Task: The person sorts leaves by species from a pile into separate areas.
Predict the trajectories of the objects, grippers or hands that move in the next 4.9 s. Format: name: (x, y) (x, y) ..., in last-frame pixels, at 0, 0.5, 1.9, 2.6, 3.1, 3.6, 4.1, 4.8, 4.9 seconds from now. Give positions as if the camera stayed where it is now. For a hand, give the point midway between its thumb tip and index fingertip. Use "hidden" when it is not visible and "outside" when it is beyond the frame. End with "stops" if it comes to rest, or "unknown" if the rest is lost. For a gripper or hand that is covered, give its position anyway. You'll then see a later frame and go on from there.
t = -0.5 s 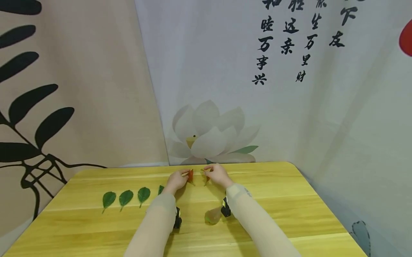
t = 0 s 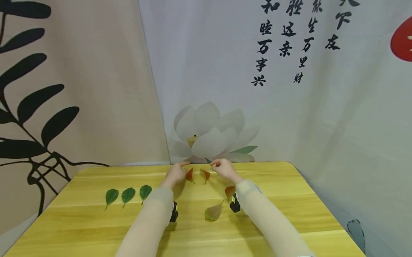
broad red leaf with pale underside: (213, 213) (213, 213) (220, 210) (216, 196) (215, 193) (220, 183) (218, 172) (221, 172) (221, 172)
left hand: (186, 165) (203, 181) (212, 209) (211, 194) (212, 189) (216, 179) (214, 169) (219, 169) (217, 171)
right hand: (207, 166) (220, 178) (227, 185) (229, 186) stops

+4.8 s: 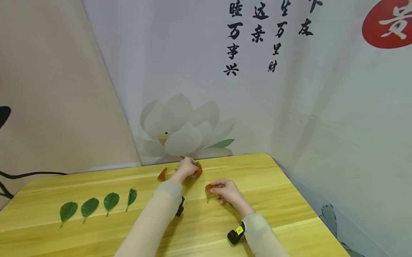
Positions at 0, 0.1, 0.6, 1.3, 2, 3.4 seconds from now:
small red-orange leaf: (209, 189) (209, 190) (209, 190) (211, 190) (216, 177) (210, 174)
right hand: (206, 187) (206, 187) (206, 187) (208, 187) (213, 176) (206, 174)

